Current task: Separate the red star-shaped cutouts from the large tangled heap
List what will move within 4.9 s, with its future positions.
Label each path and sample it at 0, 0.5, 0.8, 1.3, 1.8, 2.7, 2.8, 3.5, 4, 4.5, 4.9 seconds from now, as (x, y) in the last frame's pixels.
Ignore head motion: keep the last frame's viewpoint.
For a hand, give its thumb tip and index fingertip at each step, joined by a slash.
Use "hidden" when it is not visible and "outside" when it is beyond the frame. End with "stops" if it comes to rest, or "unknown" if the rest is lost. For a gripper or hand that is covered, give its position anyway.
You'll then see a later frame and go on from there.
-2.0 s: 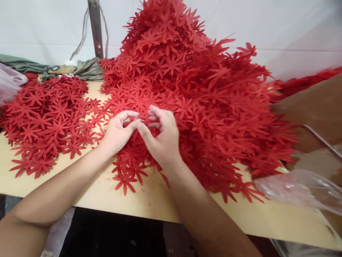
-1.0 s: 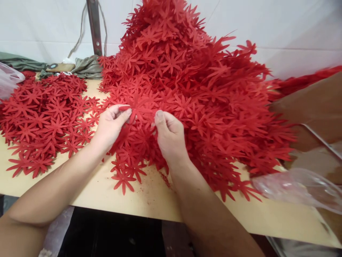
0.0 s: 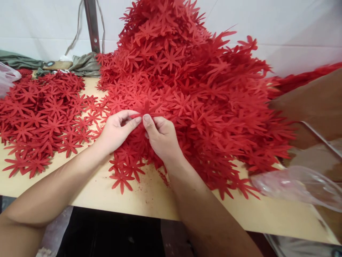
small stack of red star-shaped cutouts: (146, 111) (151, 111) (149, 111) (144, 115) (142, 114) (138, 116) (139, 120) (147, 121) (123, 102) (145, 115) (152, 120)
left hand: (147, 119)/(139, 120) (128, 103)/(121, 109) (137, 111)/(131, 116) (145, 118)/(139, 119) (135, 118)/(135, 119) (137, 113)/(130, 118) (126, 105)/(119, 111) (148, 119)/(136, 124) (124, 103)/(118, 109) (139, 108)/(140, 123) (114, 97)/(147, 121)
right hand: (144, 113)/(148, 132) (153, 109)/(156, 122) (160, 104)/(171, 127) (153, 111)/(156, 130) (139, 120)/(139, 116) (139, 121)/(142, 130) (136, 123)/(141, 130) (137, 120)/(145, 132) (153, 111)/(162, 116) (142, 116)/(143, 126) (149, 113)/(150, 125)

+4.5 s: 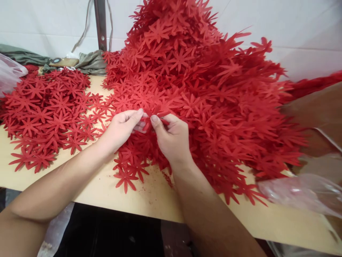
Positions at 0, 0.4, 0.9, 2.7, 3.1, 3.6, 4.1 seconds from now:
small stack of red star-shaped cutouts: (153, 114) (160, 120) (173, 114) (118, 150) (157, 117) (152, 119) (143, 115)
left hand: (148, 107)/(147, 122) (122, 95)/(154, 121) (135, 103)/(162, 119) (107, 103)/(153, 125) (131, 99)/(142, 120) (157, 118)/(149, 122) (143, 113)/(139, 117)
right hand: (149, 115)/(150, 126) (158, 112)/(157, 125) (169, 111)/(167, 120) (123, 151)/(114, 148) (154, 121)/(149, 122) (148, 115)/(157, 134) (143, 120)/(143, 127)

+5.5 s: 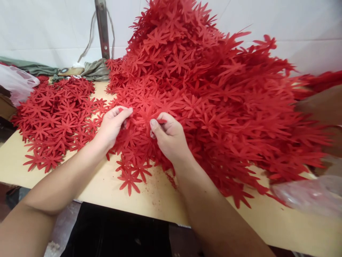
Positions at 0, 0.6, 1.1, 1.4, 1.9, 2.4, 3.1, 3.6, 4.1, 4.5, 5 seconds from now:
small stack of red star-shaped cutouts: (150, 120) (144, 119) (138, 114) (149, 120) (150, 118) (171, 109) (153, 120) (156, 121) (155, 121) (148, 120) (161, 117)
left hand: (134, 108)/(128, 117) (148, 118)/(137, 119) (140, 112)/(135, 118) (146, 125)/(141, 129) (150, 118)/(140, 131) (149, 126)/(143, 129) (154, 124)/(150, 126) (151, 128)/(144, 138) (158, 128)/(154, 125) (139, 116)/(136, 121) (126, 102)/(121, 110)
right hand: (151, 118)/(155, 129) (145, 122)/(150, 125) (163, 116)/(166, 100) (141, 125)/(142, 114) (144, 124)/(144, 119) (170, 108)/(168, 117) (150, 117)/(153, 133) (154, 118)/(156, 125) (155, 114)/(169, 134) (144, 124)/(146, 127) (155, 115)/(160, 127)

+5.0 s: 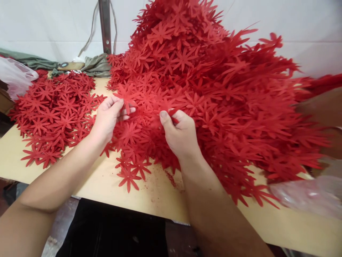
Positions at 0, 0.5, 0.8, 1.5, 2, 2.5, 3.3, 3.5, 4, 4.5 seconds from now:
small stack of red star-shaped cutouts: (163, 114) (163, 114) (160, 113) (165, 115) (164, 115) (147, 116) (158, 122) (152, 114) (157, 113) (158, 114)
left hand: (128, 97)/(122, 106) (140, 105)/(132, 112) (141, 108)/(131, 113) (138, 107)/(130, 112) (142, 112)/(135, 118) (142, 112)/(136, 116) (152, 124)/(147, 128) (145, 115)/(139, 119) (142, 115)/(137, 116) (149, 117)/(141, 120)
right hand: (157, 111)/(162, 124) (159, 108)/(169, 127) (154, 113)/(156, 121) (160, 108)/(163, 116) (162, 107)/(174, 128) (143, 123)/(146, 126) (153, 113)/(157, 127) (153, 112)/(159, 127) (156, 113)/(159, 117) (159, 109)/(167, 126)

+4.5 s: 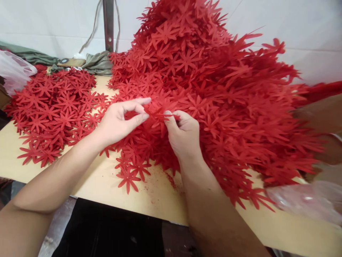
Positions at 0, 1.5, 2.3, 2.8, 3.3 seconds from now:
small stack of red star-shaped cutouts: (161, 115) (154, 116) hidden hidden hidden
large heap of red star-shaped cutouts: (202, 96) (202, 96) (202, 96) (204, 89) (201, 79)
left hand: (152, 117)/(144, 120) (151, 120)/(146, 124) (141, 160)/(145, 118) (152, 131)/(158, 110) (181, 103)/(180, 95)
right hand: (163, 110)/(169, 127) (152, 117)/(151, 118) (174, 125)/(192, 111) (153, 148)/(184, 115) (171, 111)/(177, 93)

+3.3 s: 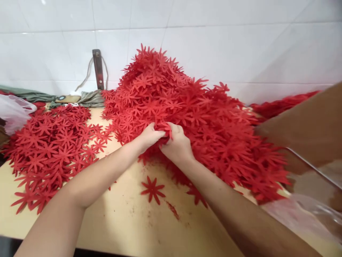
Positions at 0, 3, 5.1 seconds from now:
large heap of red star-shaped cutouts: (179, 118) (172, 115) (172, 115)
left hand: (168, 133)/(166, 127) (121, 120)/(127, 122) unknown
right hand: (161, 139)/(164, 124) (107, 140)/(108, 138) unknown

